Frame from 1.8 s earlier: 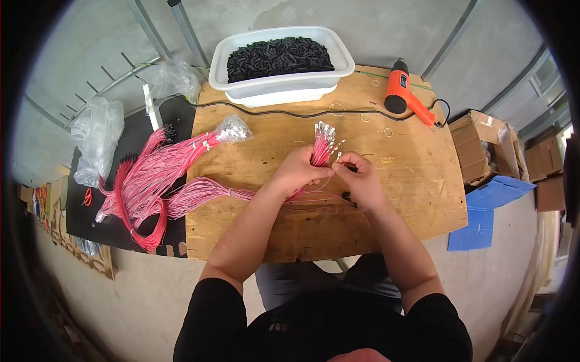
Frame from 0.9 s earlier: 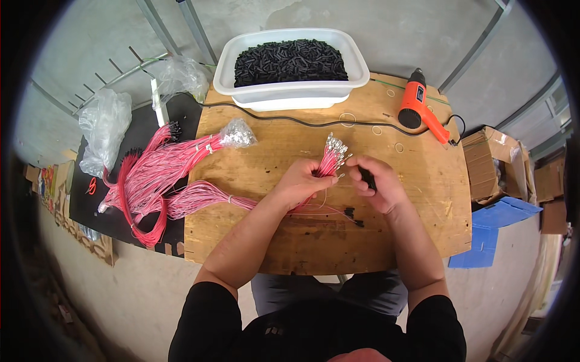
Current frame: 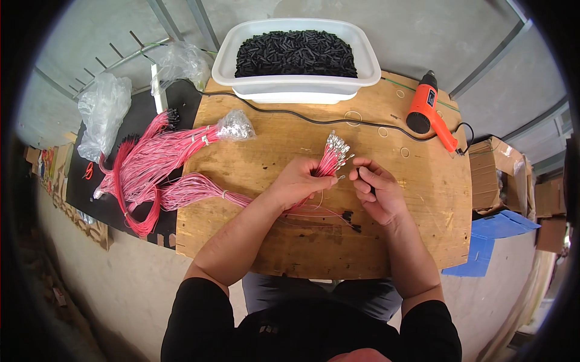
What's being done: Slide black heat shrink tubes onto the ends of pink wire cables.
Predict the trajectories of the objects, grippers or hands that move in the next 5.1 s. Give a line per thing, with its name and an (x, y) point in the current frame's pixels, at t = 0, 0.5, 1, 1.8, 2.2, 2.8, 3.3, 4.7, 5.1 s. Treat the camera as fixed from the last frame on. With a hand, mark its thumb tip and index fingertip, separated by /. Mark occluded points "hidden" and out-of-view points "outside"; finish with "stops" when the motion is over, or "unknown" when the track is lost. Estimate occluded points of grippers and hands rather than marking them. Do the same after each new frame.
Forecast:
right hand: (364, 167)/(357, 162) (362, 167)/(354, 163) (363, 167)/(356, 167) (363, 169)/(353, 165) (356, 175)/(353, 169) (352, 176)/(351, 171) (352, 177)/(351, 171) (355, 175)/(354, 170) (361, 169)/(354, 170)

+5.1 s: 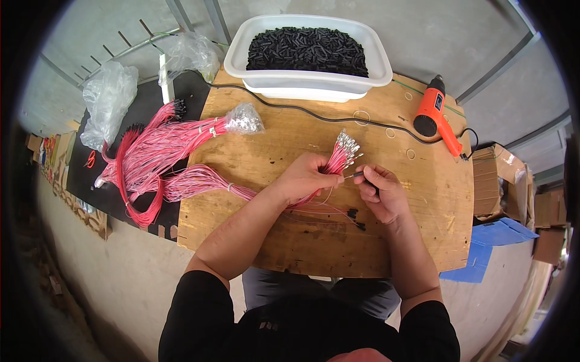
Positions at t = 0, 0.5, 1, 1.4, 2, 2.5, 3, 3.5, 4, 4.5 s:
pink wire bundle with bare metal terminals: (335, 164) (336, 165) (335, 165) (339, 177) (338, 165) (339, 161) (338, 160) (341, 160) (335, 166) (327, 165)
handful of black heat shrink tubes: (375, 189) (374, 192) (369, 191) (385, 183) hidden hidden hidden hidden (384, 193) (366, 182)
black heat shrink tube: (358, 175) (354, 178) (351, 179) (357, 189) hidden hidden hidden hidden hidden hidden
left hand: (342, 180)/(339, 178) (342, 180)/(339, 181) (341, 182)/(338, 181) (343, 192)/(340, 190) (347, 178)/(343, 177) (347, 174)/(343, 174) (346, 173)/(342, 174) (346, 173)/(347, 172) (342, 181)/(343, 176) (336, 183)/(335, 175)
right hand: (368, 168)/(360, 169) (364, 172)/(358, 173) (362, 172)/(354, 174) (379, 162)/(371, 163) (345, 212)/(347, 198) (343, 223)/(347, 220) (347, 224)/(351, 220) (348, 230)/(347, 225) (386, 176)/(382, 179) (359, 161)/(352, 159)

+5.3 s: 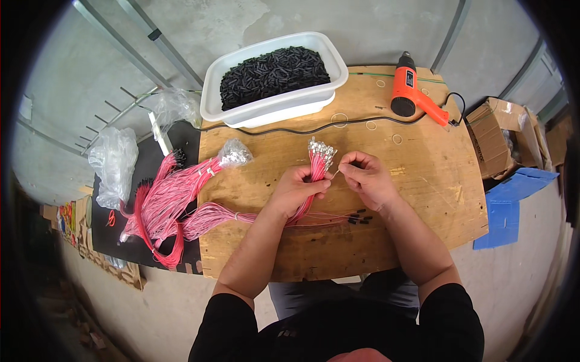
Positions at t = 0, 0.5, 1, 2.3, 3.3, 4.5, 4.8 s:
handful of black heat shrink tubes: (357, 166) (354, 170) (364, 169) hidden (363, 169) (360, 182) (359, 182)
right hand: (342, 166)/(343, 166) (339, 171)/(340, 170) (358, 154)/(350, 153) (345, 169)/(343, 164) (346, 167)/(343, 163) (349, 165)/(344, 169) (349, 166)/(345, 170)

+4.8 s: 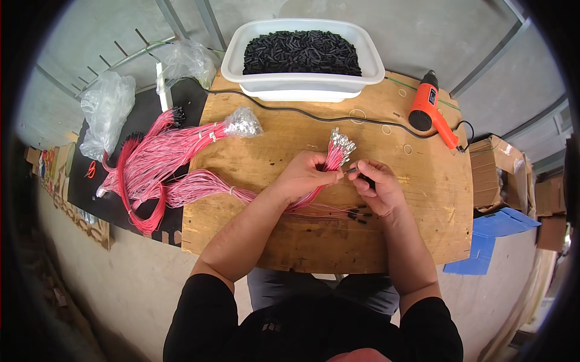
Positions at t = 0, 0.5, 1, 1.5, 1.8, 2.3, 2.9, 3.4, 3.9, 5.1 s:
handful of black heat shrink tubes: (368, 181) (368, 183) (376, 178) (372, 170) (370, 170) (373, 177) (381, 175) (376, 177) (372, 180) (375, 169)
black heat shrink tube: hidden hidden hidden hidden hidden hidden (373, 159) hidden hidden (351, 165)
right hand: (362, 163)/(356, 166) (360, 167)/(354, 168) (369, 160)/(364, 160) (355, 167)/(353, 166) (353, 169)/(352, 168) (369, 160)/(361, 152) (375, 162)/(371, 151) (371, 158)/(365, 151) (364, 162)/(358, 156) (358, 164)/(355, 159)

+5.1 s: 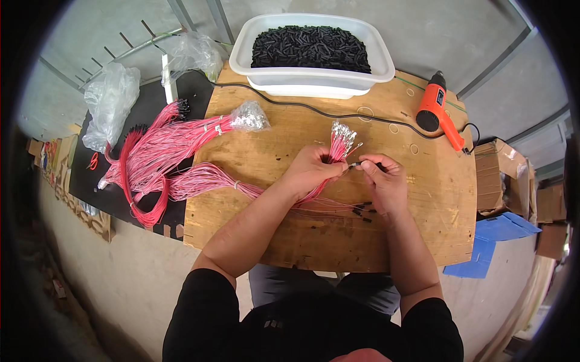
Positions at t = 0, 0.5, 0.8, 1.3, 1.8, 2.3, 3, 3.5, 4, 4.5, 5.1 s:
handful of black heat shrink tubes: (382, 167) (381, 168) (376, 177) (372, 181) (372, 184) (381, 179) (382, 168) stops
right hand: (365, 162)/(362, 157) (363, 162)/(361, 158) (370, 158)/(364, 158) (367, 160)/(359, 162) (365, 161)/(360, 164) (374, 157)/(369, 158) (365, 162)/(364, 161) (361, 165)/(360, 163) (368, 163)/(365, 162) (390, 153)/(384, 146) (366, 165)/(364, 158)

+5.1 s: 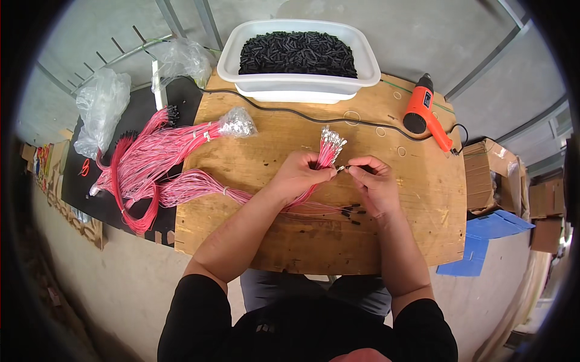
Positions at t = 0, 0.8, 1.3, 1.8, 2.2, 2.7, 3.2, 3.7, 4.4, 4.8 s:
handful of black heat shrink tubes: (369, 169) (368, 171) (371, 170) (364, 183) (362, 184) (377, 174) (366, 171) (358, 174) stops
black heat shrink tube: (347, 167) (345, 170) (347, 167) (348, 169) (345, 172) (342, 176) (340, 178) hidden hidden hidden
left hand: (334, 172)/(333, 172) (335, 176)/(334, 175) (335, 175)/(335, 173) (335, 174)/(335, 173) (335, 175)/(334, 174) (337, 177)/(339, 172) (331, 180)/(335, 172) (328, 190)/(331, 180) stops
right hand: (352, 169)/(351, 162) (349, 169)/(347, 163) (355, 164)/(352, 160) (359, 162)/(349, 165) (355, 164)/(347, 166) (373, 153)/(366, 156) (349, 166)/(346, 162) (341, 170)/(340, 171) (336, 176)/(338, 174) (337, 174)/(339, 174)

